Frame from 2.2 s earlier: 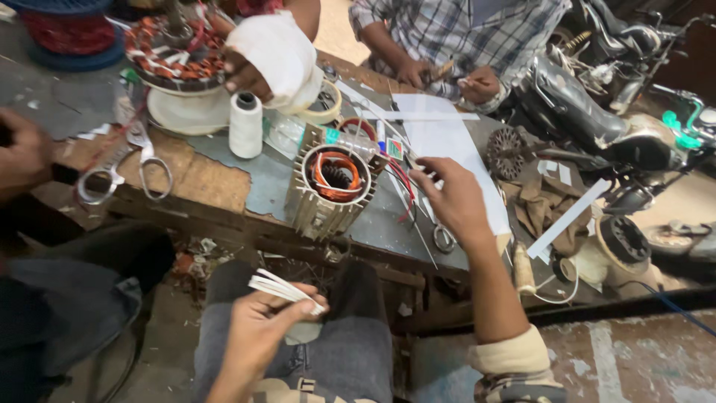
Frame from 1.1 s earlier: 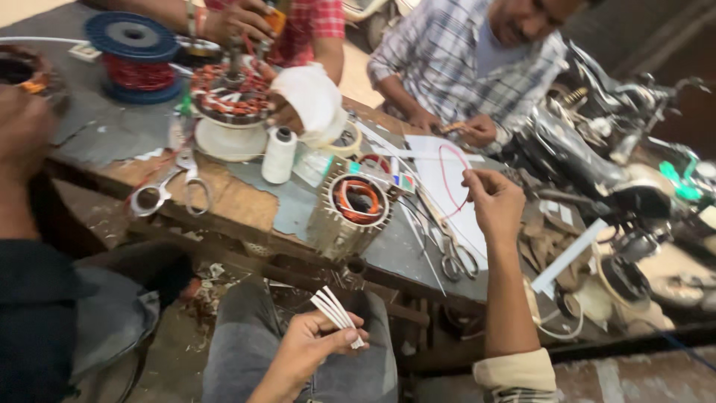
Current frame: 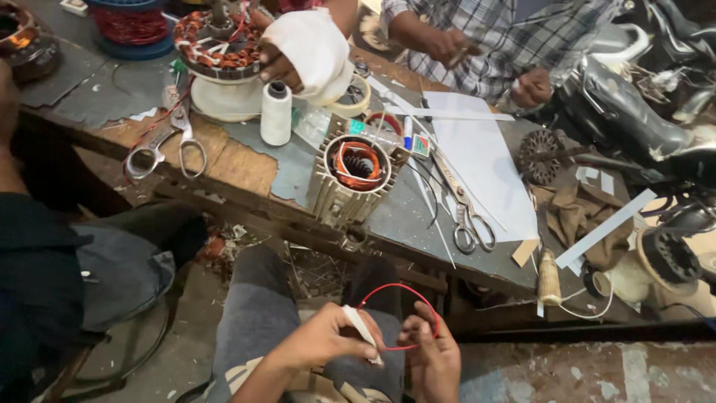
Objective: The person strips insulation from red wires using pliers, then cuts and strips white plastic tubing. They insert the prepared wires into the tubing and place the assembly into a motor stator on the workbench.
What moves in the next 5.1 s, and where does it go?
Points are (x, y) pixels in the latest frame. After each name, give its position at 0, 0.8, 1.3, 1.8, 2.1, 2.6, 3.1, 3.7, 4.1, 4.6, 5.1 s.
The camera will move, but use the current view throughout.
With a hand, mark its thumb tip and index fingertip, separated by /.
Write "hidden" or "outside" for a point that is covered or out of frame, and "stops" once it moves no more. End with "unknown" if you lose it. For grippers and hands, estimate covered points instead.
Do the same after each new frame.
bunch of white sleeve tubes: (360, 328) (361, 332) (375, 353) (351, 301) (342, 300) (351, 310) (357, 316) (354, 313) (354, 311) (358, 314) (362, 317)
short red wire: (398, 285) (363, 322) (379, 337) (404, 333) (382, 371) (373, 380) (370, 381) (375, 364) (385, 341) (380, 341) (377, 349)
left hand: (370, 354)/(375, 346) (366, 360)/(371, 353) (374, 382)/(381, 374) (365, 314)/(370, 309) (358, 310)/(364, 303) (366, 318)/(372, 311) (375, 326)/(380, 317) (371, 321)/(373, 311) (371, 320)/(372, 310) (373, 323)/(376, 313) (376, 331)/(379, 322)
right hand: (427, 326)/(417, 309) (391, 339)/(373, 319) (383, 343)/(377, 341) (412, 332)/(411, 324) (391, 346)/(392, 337) (386, 349)/(389, 342) (386, 347)/(389, 342) (399, 350)/(402, 343) (393, 346)/(395, 338) (384, 349)/(407, 342) (383, 352)/(405, 349)

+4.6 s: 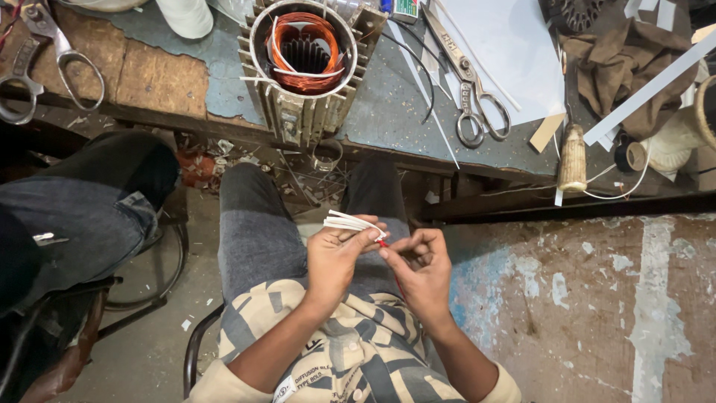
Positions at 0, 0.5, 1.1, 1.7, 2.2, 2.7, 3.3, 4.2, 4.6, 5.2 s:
bunch of white sleeve tubes: (355, 223) (360, 225) (358, 213) (352, 212) (351, 213) (352, 213) (366, 217) (361, 207) (382, 230) (384, 229)
short red wire: (383, 244) (381, 251) (379, 242) (376, 243) (374, 244) (376, 245) (386, 242) (388, 237) (377, 276) (367, 211)
left hand: (372, 230)/(374, 219) (376, 237)/(379, 227) (371, 226)/(372, 213) (367, 226)/(370, 214) (367, 228)/(368, 216) (366, 229)/(369, 217) (375, 230)/(378, 219) (376, 223)/(379, 212) (386, 252)/(384, 246) (383, 244)/(384, 235)
right hand: (387, 252)/(410, 242) (386, 254)/(408, 249) (378, 248)/(388, 238) (380, 253)/(378, 266) (380, 256)/(374, 276) (384, 255)/(370, 264) (383, 247)/(380, 262) (386, 239)/(382, 236) (371, 207)/(368, 203) (397, 151)/(391, 151)

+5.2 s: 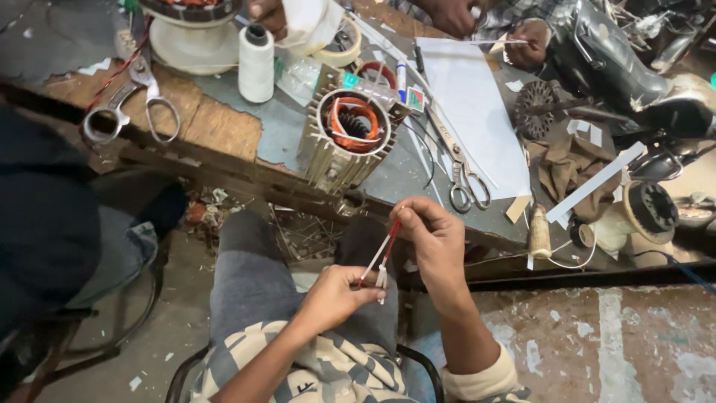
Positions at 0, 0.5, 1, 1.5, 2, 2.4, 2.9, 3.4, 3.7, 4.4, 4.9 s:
bunch of white sleeve tubes: (381, 281) (389, 296) (597, 330) (711, 302) (546, 278) (462, 265) (388, 288) (351, 295) (339, 310) (340, 322) (365, 313)
short red wire: (375, 260) (414, 227) (396, 164) (401, 177) stops
short black wire: (427, 153) (427, 153) (437, 138) (446, 123) (456, 107) (488, 134) (391, 260) (397, 258) (401, 257) (407, 256) (357, 283)
left hand: (380, 295)/(380, 287) (385, 307)/(388, 298) (498, 331)/(546, 275) (598, 325)/(629, 279) (591, 336)/(606, 290) (403, 316)/(396, 290) (399, 309)/(408, 289) (360, 314)/(365, 304) (344, 334)/(350, 325) (344, 336)/(350, 331) (365, 326)/(367, 324)
right hand: (404, 212)/(398, 212) (468, 163)/(461, 161) (404, 70)/(400, 60) (425, 133)/(425, 119) (489, 85)/(488, 75) (544, 132)/(555, 116) (416, 270)/(428, 272) (432, 266)/(416, 286) (402, 269)/(383, 271) (415, 261)/(404, 258) (377, 281)/(370, 279)

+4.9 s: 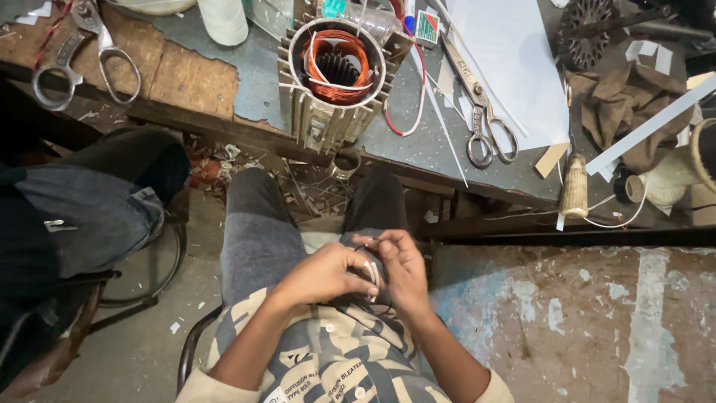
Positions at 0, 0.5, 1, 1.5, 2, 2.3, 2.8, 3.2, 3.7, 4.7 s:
bunch of white sleeve tubes: (373, 276) (371, 290) (338, 218) (339, 215) (345, 220) (350, 223) (343, 219) (346, 221) (355, 228) (343, 221)
short black wire: (364, 246) (376, 328) (379, 276) (381, 273) (381, 266) (379, 268) (380, 269) (379, 268) (372, 270) (380, 238)
left hand: (372, 290)/(375, 288) (366, 310)/(373, 305) (353, 231)/(358, 224) (355, 225)/(357, 215) (360, 229)/(362, 221) (364, 231)/(366, 223) (359, 226)/(360, 217) (362, 228)/(363, 218) (371, 233)/(372, 223) (362, 229)/(360, 217)
right hand: (386, 242)/(378, 240) (361, 259)/(353, 258) (400, 235)/(399, 228) (379, 249)/(396, 243) (383, 247)/(400, 247) (380, 245)/(397, 239) (383, 242)/(389, 237) (384, 242)/(390, 237) (383, 242)/(390, 239) (382, 246)/(382, 238)

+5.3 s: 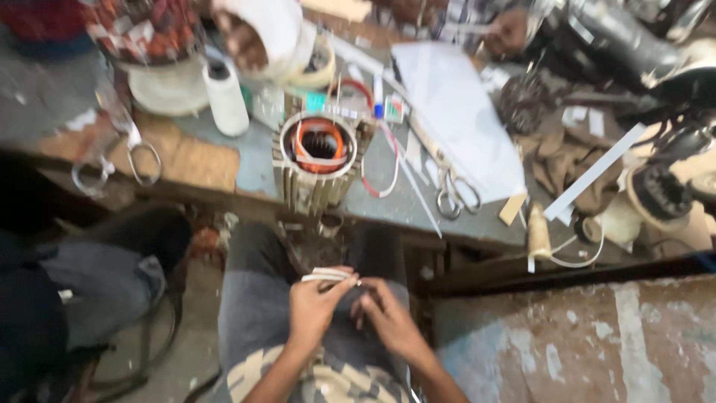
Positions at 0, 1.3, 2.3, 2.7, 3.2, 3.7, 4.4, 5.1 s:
bunch of white sleeve tubes: (330, 275) (344, 281) (349, 291) (308, 316) hidden hidden hidden hidden
short black wire: (365, 287) (362, 299) (359, 300) (286, 258) (334, 258) (337, 266) (330, 276) (333, 277)
large steel scissors: (441, 162) (441, 162) (441, 162) (441, 162) (451, 154) (419, 293) (368, 298) (369, 293)
left hand: (351, 281)/(349, 275) (343, 269)/(350, 264) (319, 267)/(339, 262) (298, 264)/(300, 257) (326, 267)/(329, 250) (325, 273)/(327, 264) (330, 287)/(330, 277) (333, 282)/(332, 271)
right hand: (363, 298)/(357, 291) (358, 309)/(350, 309) (350, 303)/(343, 316) (455, 221)/(456, 206) (465, 195)/(467, 157) (399, 330)/(421, 281) (345, 343)/(375, 278) (352, 323)/(375, 275)

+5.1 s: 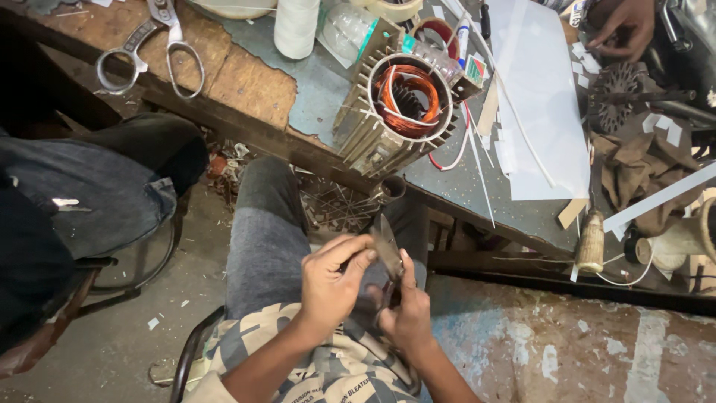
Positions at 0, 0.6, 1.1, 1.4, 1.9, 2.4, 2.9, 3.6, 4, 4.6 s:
short black wire: (370, 246) (359, 247) (358, 249) (361, 248) (380, 250) (393, 245) (395, 257) (368, 236) (369, 235) (365, 239)
large steel scissors: (395, 266) (390, 273) (389, 273) (389, 271) (434, 250) (453, 231) (475, 243) (392, 271) (392, 269) (393, 274)
left hand: (370, 252)/(370, 240) (360, 255)/(368, 250) (362, 256)/(365, 251) (362, 254)/(360, 247) (370, 255)/(374, 246) (385, 250)/(388, 244) (384, 260)/(387, 250) (370, 255)/(372, 245) (371, 256)/(372, 246) (368, 261)/(374, 252)
right hand: (370, 291)/(406, 250) (369, 295)/(400, 256) (378, 290)/(403, 257) (386, 296)/(402, 254) (394, 284)/(431, 233) (397, 252)/(434, 233) (412, 267)/(453, 237) (360, 324)/(399, 252) (357, 310)/(402, 250) (369, 297)/(403, 256)

